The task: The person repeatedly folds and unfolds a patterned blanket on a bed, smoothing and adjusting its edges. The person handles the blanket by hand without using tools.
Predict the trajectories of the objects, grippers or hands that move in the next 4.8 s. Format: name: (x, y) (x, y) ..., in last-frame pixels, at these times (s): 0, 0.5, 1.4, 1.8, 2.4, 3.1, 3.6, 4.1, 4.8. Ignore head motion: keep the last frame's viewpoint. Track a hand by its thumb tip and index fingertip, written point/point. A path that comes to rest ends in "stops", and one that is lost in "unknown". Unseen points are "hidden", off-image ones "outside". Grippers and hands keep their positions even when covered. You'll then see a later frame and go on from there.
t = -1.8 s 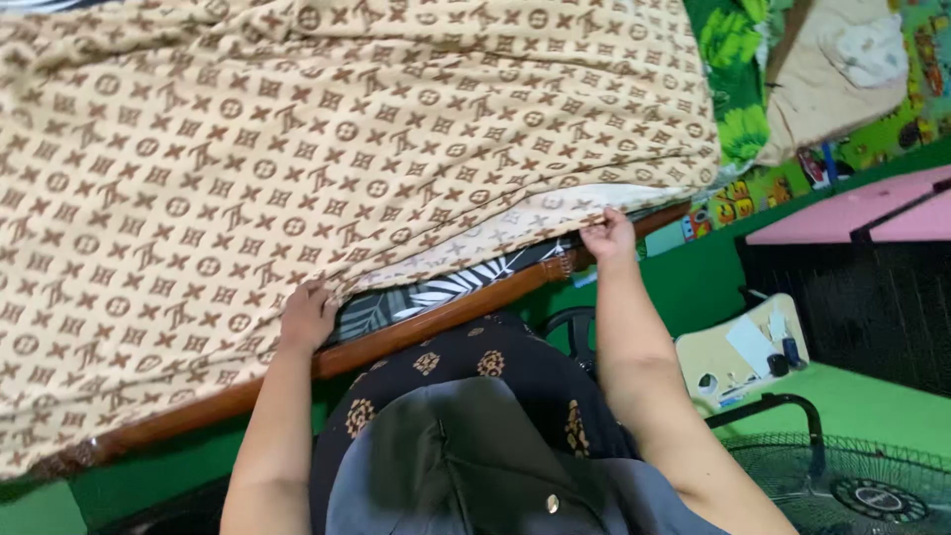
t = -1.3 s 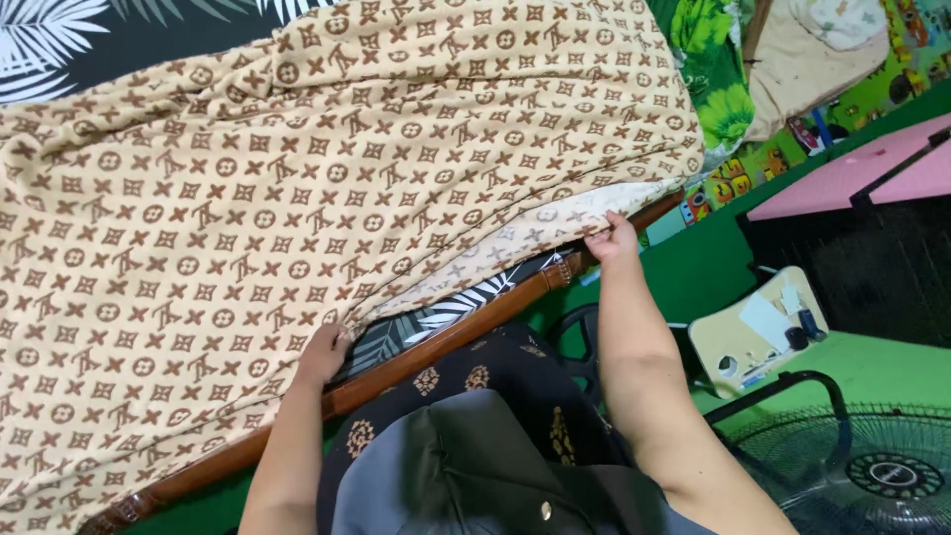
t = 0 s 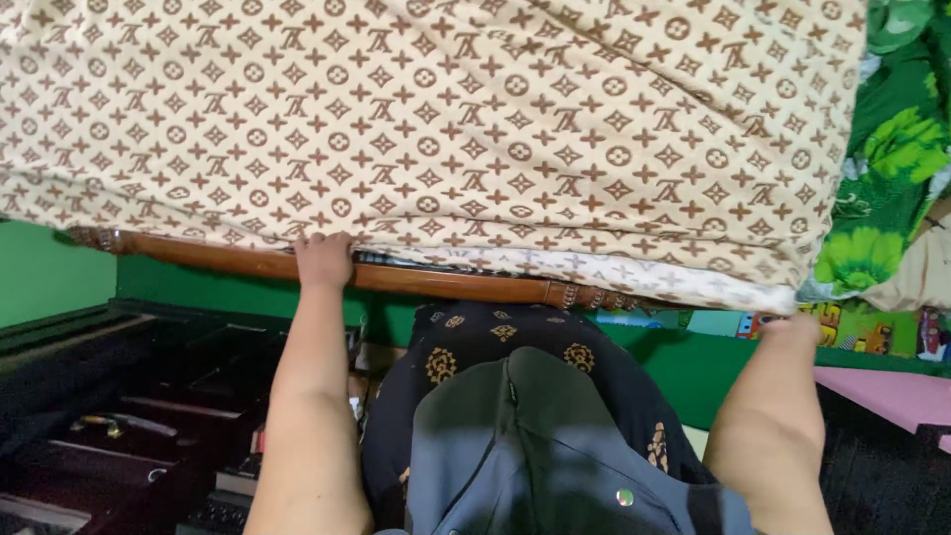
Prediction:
beige and brown monogram blanket: (461, 104) (449, 125) (436, 119) (437, 116) (456, 131) (474, 130) (454, 136) (457, 136) (463, 141)
left hand: (345, 247)/(343, 244) (398, 248)/(407, 238) (359, 232)/(369, 219) (346, 253)/(359, 240) (340, 262)/(349, 254) (352, 250)/(361, 235) (404, 250)/(413, 241) (427, 256)/(428, 253) (422, 250)/(427, 245)
right hand: (812, 293)/(820, 285) (712, 248)/(706, 256) (796, 237)/(787, 229) (815, 239)/(797, 226) (834, 258)/(813, 246) (806, 275)/(797, 269) (747, 258)/(777, 252) (552, 264)/(552, 257) (553, 271)/(548, 261)

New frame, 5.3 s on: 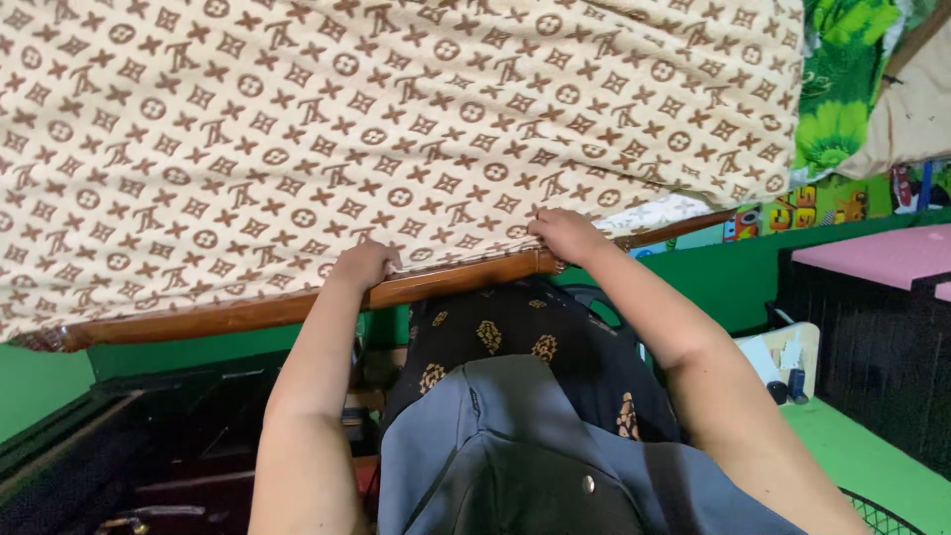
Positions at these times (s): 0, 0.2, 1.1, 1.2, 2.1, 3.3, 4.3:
beige and brown monogram blanket: (394, 119) (396, 116) (416, 111) (423, 112) (463, 89) (451, 94) (410, 124)
left hand: (385, 269)/(399, 266) (388, 268)/(401, 270) (555, 230)/(567, 224) (566, 228)/(575, 224) (587, 244)/(589, 244) (499, 216)/(509, 184) (446, 255)/(451, 240)
right hand: (546, 231)/(533, 231) (566, 235)/(555, 241) (755, 185)/(732, 190) (775, 174)/(761, 181) (824, 172)/(818, 164) (699, 168)/(730, 141) (568, 230)/(569, 223)

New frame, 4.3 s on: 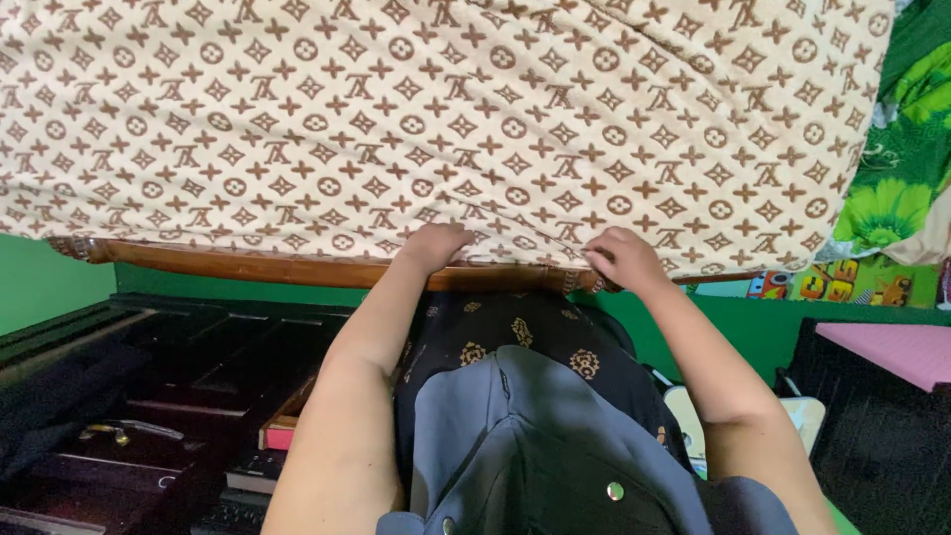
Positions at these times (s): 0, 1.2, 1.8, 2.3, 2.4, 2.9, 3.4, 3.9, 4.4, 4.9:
beige and brown monogram blanket: (453, 119) (480, 107) (520, 81) (485, 98) (489, 104) (483, 96) (468, 87) (441, 59) (419, 86) (361, 74)
left hand: (460, 253)/(469, 240) (551, 211)/(563, 199) (519, 244)/(564, 219) (514, 239)/(524, 220) (517, 241)/(523, 225) (510, 235)/(514, 221) (476, 258)/(495, 260) (466, 239)/(492, 209) (389, 226)/(389, 224) (316, 208)/(316, 198)
right hand: (586, 258)/(589, 250) (800, 270)/(781, 259) (916, 258)/(906, 236) (820, 265)/(847, 260) (835, 260)/(862, 248) (837, 263)/(860, 243) (788, 270)/(817, 260) (801, 195)/(850, 184) (711, 163)/(724, 155) (549, 137)/(553, 107)

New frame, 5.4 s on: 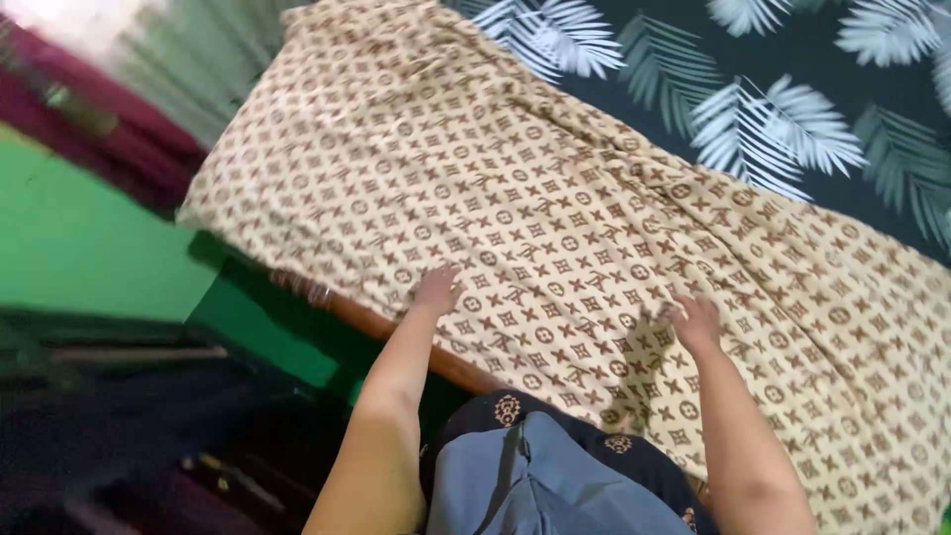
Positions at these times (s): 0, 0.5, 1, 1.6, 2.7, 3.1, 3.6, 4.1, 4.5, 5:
beige and brown monogram blanket: (550, 253) (534, 246) (517, 216) (519, 176) (496, 191) (510, 167) (531, 249) (561, 264) (486, 231) (463, 237)
left hand: (464, 284)/(459, 270) (484, 246)/(478, 230) (509, 196)/(504, 179) (521, 180)/(516, 162) (489, 225)/(486, 207) (485, 217)/(483, 200) (480, 209)/(474, 205) (398, 281)/(398, 265) (295, 230)/(298, 223) (242, 257)/(242, 251)
right hand: (672, 308)/(672, 296) (678, 250)/(676, 237) (638, 144)/(642, 137) (693, 69)/(695, 72) (627, 108)/(626, 113) (690, 12)/(691, 10) (541, 204)/(542, 204) (585, 193)/(586, 193) (564, 221)/(568, 220) (507, 220)/(508, 216)

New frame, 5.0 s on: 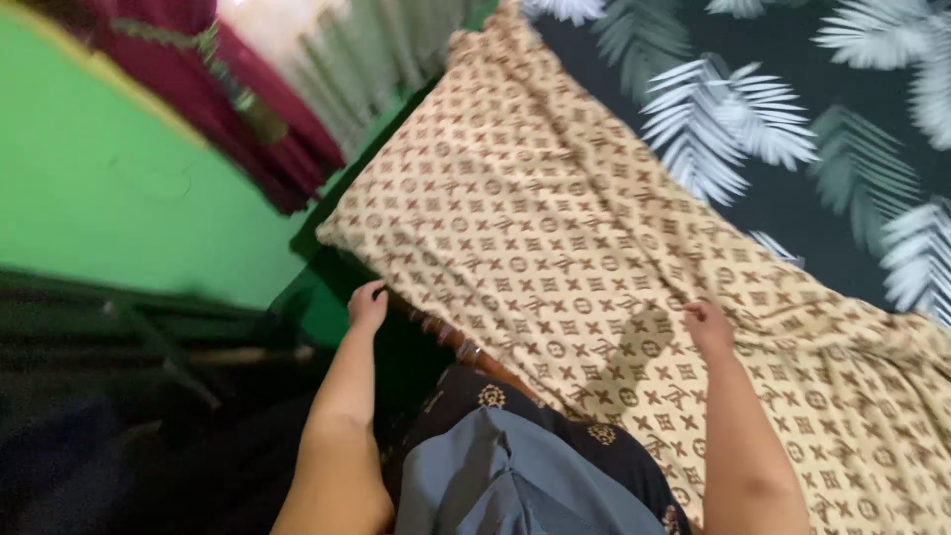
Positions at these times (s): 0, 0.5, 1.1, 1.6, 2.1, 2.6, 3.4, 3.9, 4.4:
beige and brown monogram blanket: (624, 320) (571, 274) (499, 185) (497, 154) (505, 132) (497, 147) (492, 133) (490, 123) (501, 135)
left hand: (386, 290)/(383, 282) (368, 222)/(354, 212) (404, 150)/(398, 142) (414, 138)/(408, 122) (417, 140)/(408, 120) (416, 141)/(412, 123) (415, 140)/(412, 122) (416, 144)/(409, 123) (416, 149)/(410, 129)
right hand: (685, 318)/(682, 312) (591, 234)/(590, 228) (510, 60)/(518, 50) outside/(575, 2) outside (526, 22)/(527, 20) outside outside (545, 17)/(561, 5)

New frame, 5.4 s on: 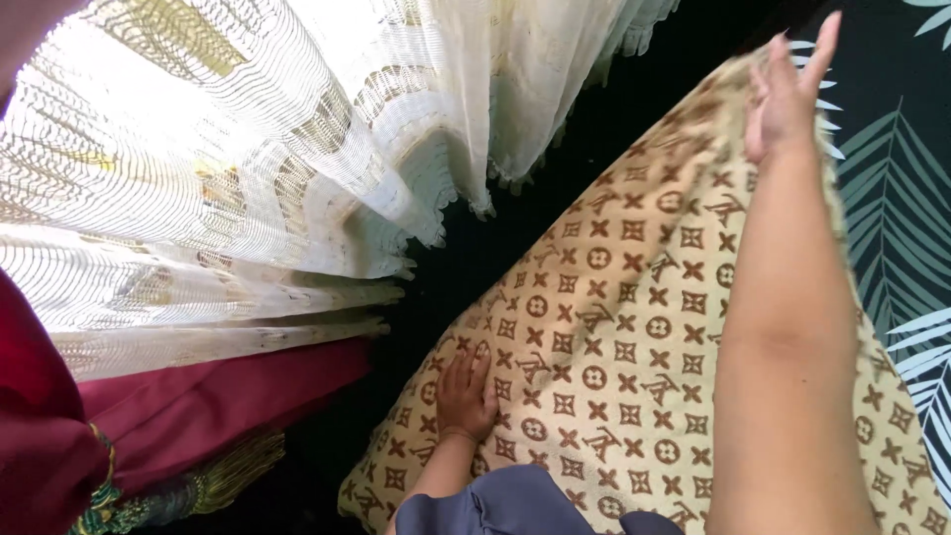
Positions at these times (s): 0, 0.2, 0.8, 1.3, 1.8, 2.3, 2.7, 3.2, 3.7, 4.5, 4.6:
beige and brown monogram blanket: (632, 409) (635, 422) (645, 422) outside outside outside outside outside outside outside outside
left hand: (492, 387)/(487, 353) (492, 387)/(486, 354) (492, 387)/(486, 353) (490, 377)/(479, 346) (575, 385)/(570, 332) (550, 243)/(548, 247) (718, 109)/(723, 114) (602, 221)/(589, 236) (569, 260)/(529, 243) (725, 101)/(693, 101) (721, 124)/(705, 115)
right hand: (781, 39)/(837, 19) (762, 134)/(764, 111) (784, 167)/(798, 175) (573, 449)/(580, 407) outside (898, 523)/(883, 523) outside outside/(898, 519) (868, 506)/(875, 510) outside outside

